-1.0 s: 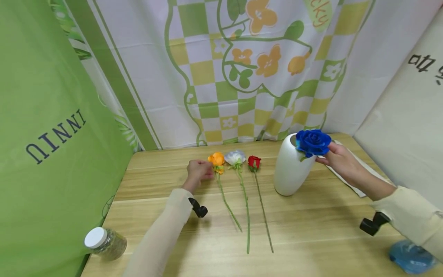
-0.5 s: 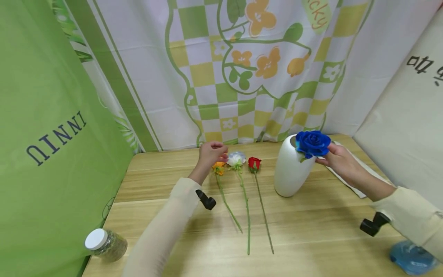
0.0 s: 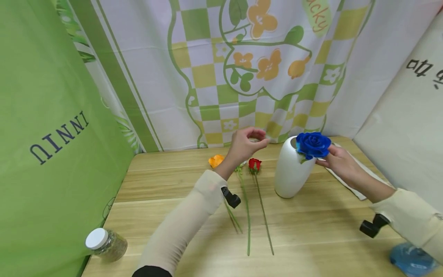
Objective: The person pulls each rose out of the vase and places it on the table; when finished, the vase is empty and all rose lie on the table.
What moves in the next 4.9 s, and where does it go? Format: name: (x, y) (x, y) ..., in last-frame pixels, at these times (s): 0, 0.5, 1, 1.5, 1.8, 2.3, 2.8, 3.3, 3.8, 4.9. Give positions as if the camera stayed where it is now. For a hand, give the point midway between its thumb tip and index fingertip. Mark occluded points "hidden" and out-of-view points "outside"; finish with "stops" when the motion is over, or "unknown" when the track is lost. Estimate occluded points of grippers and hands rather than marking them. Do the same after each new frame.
blue rose: (313, 145) (313, 145) (313, 145) (318, 142) (314, 137) (308, 127) (309, 111) (310, 96) (305, 75) (275, 34)
left hand: (270, 139) (301, 142) (310, 150) (308, 150) (306, 146) (303, 138) (302, 125) (304, 111) (302, 93) (277, 57)

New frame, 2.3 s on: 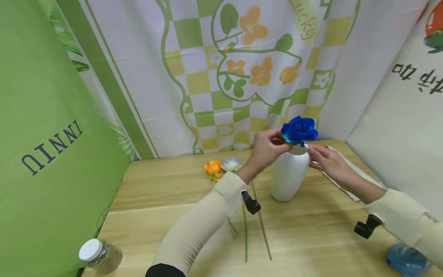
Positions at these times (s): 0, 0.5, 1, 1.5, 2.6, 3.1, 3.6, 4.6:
blue rose: (300, 131) (300, 115) (301, 101) (295, 81) (264, 42) (254, 64) (211, 100) hidden
left hand: (295, 141) (294, 129) (295, 115) (292, 98) (267, 64) (254, 83) (217, 114) unknown

